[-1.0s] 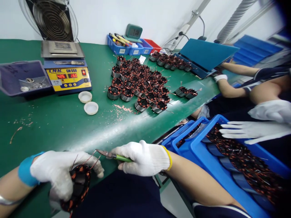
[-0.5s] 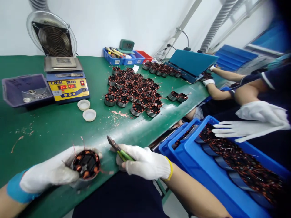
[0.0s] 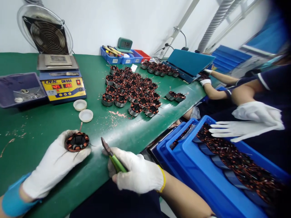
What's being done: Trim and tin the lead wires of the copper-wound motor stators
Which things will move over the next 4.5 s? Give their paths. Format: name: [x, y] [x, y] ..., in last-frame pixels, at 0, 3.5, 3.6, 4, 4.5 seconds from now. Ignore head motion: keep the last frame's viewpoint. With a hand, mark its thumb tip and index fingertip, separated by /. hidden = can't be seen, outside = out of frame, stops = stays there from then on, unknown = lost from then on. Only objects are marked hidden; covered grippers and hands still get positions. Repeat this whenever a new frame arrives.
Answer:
copper-wound motor stator: [77, 142] [104, 149] [105, 145] [108, 144] [106, 144]
green-handled wire cutters: [112, 157] [129, 134] stops
right hand: [114, 187]/[103, 158] [104, 154]/[102, 133] [105, 153]/[105, 131] [106, 153]/[111, 130] [101, 152]/[110, 130]

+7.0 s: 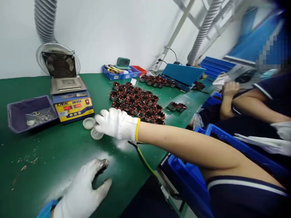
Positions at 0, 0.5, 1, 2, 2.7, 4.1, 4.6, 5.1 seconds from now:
copper-wound motor stator: hidden hidden hidden [60, 64] [68, 58] outside hidden hidden
left hand: [103, 176]/[103, 166] [105, 175]/[107, 164] [105, 178]/[109, 166] [105, 178]/[109, 170] [106, 177]/[109, 164] unknown
right hand: [98, 127]/[96, 126] [96, 129]/[97, 126] [78, 70]/[71, 72] [60, 71]/[63, 65] [58, 66]/[69, 54] outside outside [146, 187]/[144, 175]

